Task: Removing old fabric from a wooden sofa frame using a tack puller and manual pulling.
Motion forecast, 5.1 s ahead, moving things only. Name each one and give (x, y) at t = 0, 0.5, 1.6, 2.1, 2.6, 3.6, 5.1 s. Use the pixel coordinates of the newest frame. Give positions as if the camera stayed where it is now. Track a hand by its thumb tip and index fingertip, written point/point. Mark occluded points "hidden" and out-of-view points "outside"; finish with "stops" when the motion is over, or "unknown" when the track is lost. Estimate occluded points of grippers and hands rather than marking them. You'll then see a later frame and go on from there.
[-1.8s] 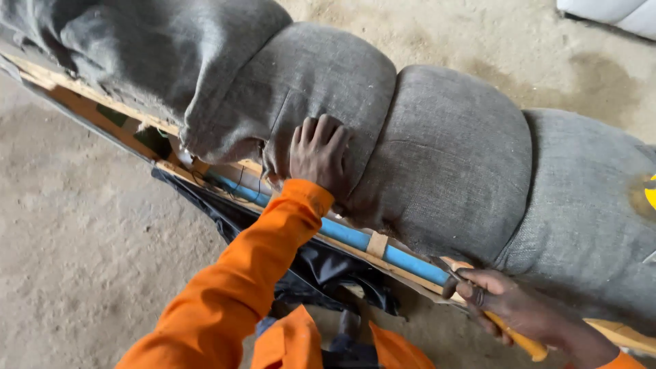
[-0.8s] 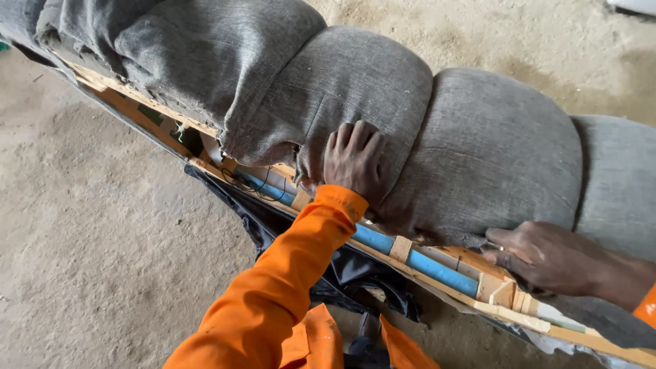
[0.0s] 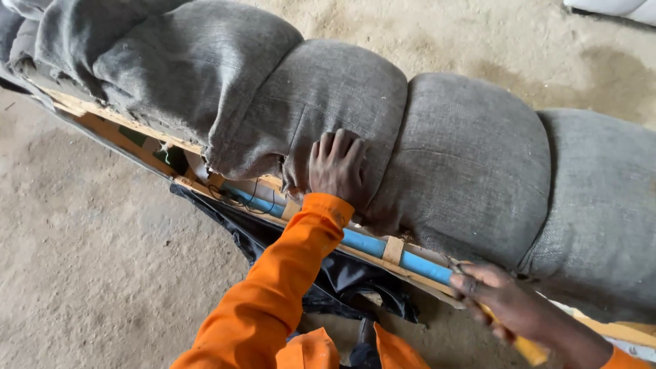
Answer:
tack puller with yellow wooden handle: (482, 305) (473, 267) (474, 231) (485, 286) (565, 328) (537, 172) (519, 161)
left hand: (356, 162)/(361, 151) (363, 160)/(363, 148) (364, 235)/(364, 232) (374, 207)/(367, 225) (399, 217)/(396, 234) (381, 236)/(372, 243) (368, 217)/(371, 215)
right hand: (456, 280)/(464, 267) (453, 265)/(472, 293) (470, 242)/(481, 236) (446, 261)/(470, 287) (557, 322)/(542, 332) (528, 177)/(520, 198) (509, 169)/(513, 176)

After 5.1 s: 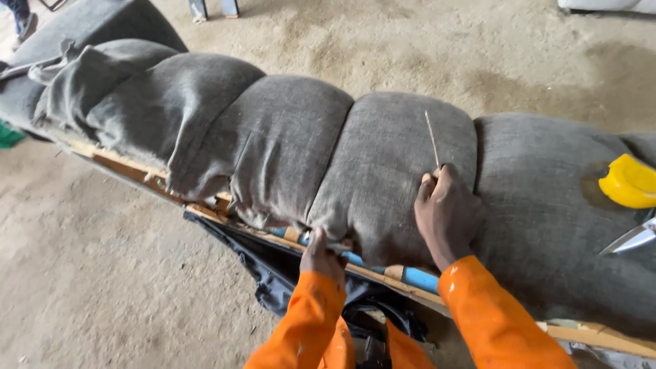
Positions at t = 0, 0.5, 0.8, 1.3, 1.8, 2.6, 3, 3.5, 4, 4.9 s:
tack puller with yellow wooden handle: (438, 167) (443, 167) (441, 162) (447, 165) (444, 181) (413, 261) (404, 246) (370, 203) (378, 224) (359, 207)
left hand: (318, 228)/(325, 227) (312, 225)/(322, 238) (330, 236)/(329, 234) (315, 232)/(322, 236) (342, 234)/(331, 233) (346, 243)/(343, 242) (331, 234)/(325, 248) (331, 231)/(326, 243) (332, 231)/(327, 244) (323, 231)/(326, 242)
right hand: (429, 176)/(436, 182) (432, 175)/(439, 179) (430, 173)/(438, 180) (437, 177)/(442, 181) (442, 182)/(421, 185) (408, 263)/(400, 270) (381, 239)/(390, 253) (354, 210)/(365, 215) (343, 234)/(368, 233) (342, 217)/(350, 218)

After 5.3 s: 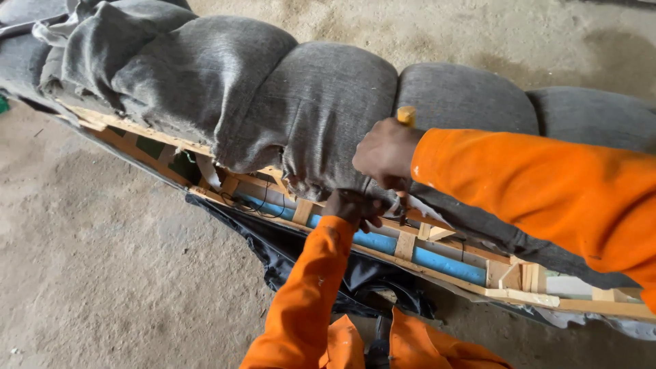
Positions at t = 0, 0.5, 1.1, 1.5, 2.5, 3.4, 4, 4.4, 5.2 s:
tack puller with yellow wooden handle: (404, 164) (449, 231) (446, 254) (401, 274) (446, 253) (436, 229) (448, 199) (448, 182) (503, 275)
grey sofa upholstery fabric: (379, 123) (382, 132) (389, 135) (387, 137) (388, 139) (387, 148) (369, 173) (373, 167) (378, 166)
left hand: (380, 205)/(380, 213) (392, 225)/(399, 209) (400, 226)/(406, 215) (380, 239)/(387, 223) (369, 213)/(360, 213) (354, 191)/(342, 204) (347, 201)/(340, 195) (352, 192)/(344, 199) (416, 219)/(408, 223)
right hand: (400, 182)/(396, 175) (427, 217)/(418, 216) (440, 257)/(432, 236) (401, 297)/(399, 272) (440, 252)/(426, 238) (441, 232)/(433, 223) (450, 198)/(446, 189) (454, 192)/(454, 194) (510, 298)/(502, 269)

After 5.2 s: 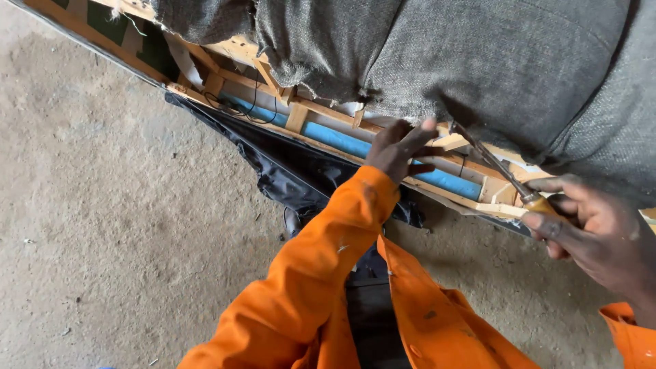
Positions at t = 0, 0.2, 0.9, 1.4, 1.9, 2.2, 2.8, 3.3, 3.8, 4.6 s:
tack puller with yellow wooden handle: (525, 193) (513, 202) (505, 213) (549, 242) (551, 231) (526, 224) outside outside outside outside
grey sofa upholstery fabric: (390, 43) (384, 53) (378, 63) (397, 31) (402, 24) (403, 22) (420, 9) (410, 26) (409, 35) outside
left hand: (431, 120)/(418, 127) (449, 109)/(451, 128) (438, 112)/(440, 140) (441, 109)/(450, 130) (522, 135)/(505, 155) (530, 151)/(510, 180) (551, 141)/(531, 160) (541, 128)/(526, 168) (538, 151)/(516, 180) (441, 89)/(430, 87)
right hand: (528, 218)/(524, 186) (520, 223)/(512, 198) (514, 233)/(514, 202) (549, 264)/(548, 242) (557, 236)/(543, 241) (533, 224)/(516, 225) outside outside outside outside

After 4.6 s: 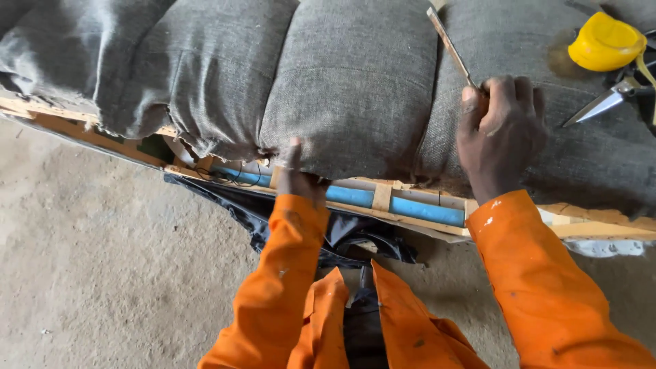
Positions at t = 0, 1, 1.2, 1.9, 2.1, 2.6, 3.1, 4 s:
tack puller with yellow wooden handle: (473, 86) (352, 214) (332, 192) (294, 167) (291, 169) (303, 168) (300, 158) (299, 161)
grey sofa upholstery fabric: (282, 74) (280, 80) (284, 79) (269, 78) (267, 81) (272, 80) (271, 75) (267, 75)
left hand: (296, 140)/(307, 138) (247, 156)/(255, 163) (252, 145)/(245, 154) (249, 158)/(249, 162) (253, 157)/(253, 159) (248, 152)/(252, 158) (255, 144)/(244, 174) (241, 145)/(247, 167)
right hand: (473, 89)/(484, 95) (361, 219)/(361, 232) (320, 192)/(330, 196) (303, 165)/(314, 190) (297, 168)/(312, 189) (300, 162)/(317, 175) (304, 154)/(314, 169) (302, 165)/(313, 176)

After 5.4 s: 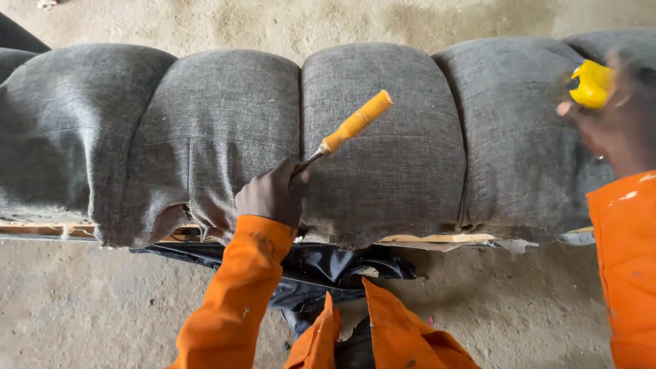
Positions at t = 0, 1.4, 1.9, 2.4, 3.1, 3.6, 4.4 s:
tack puller with yellow wooden handle: (336, 138) (639, 141) (647, 144) (650, 150) outside outside outside
yellow tape measure: (592, 84) outside outside outside outside (606, 345) (605, 359)
left hand: (310, 166)/(298, 179) (569, 158)/(568, 149) (566, 156)/(572, 155) (566, 161)/(567, 159) (620, 237)/(629, 236) (609, 249)/(618, 242) (639, 287)/(648, 281)
right hand: (561, 107)/(618, 52) outside outside outside outside (603, 347)/(617, 343) outside/(603, 367)

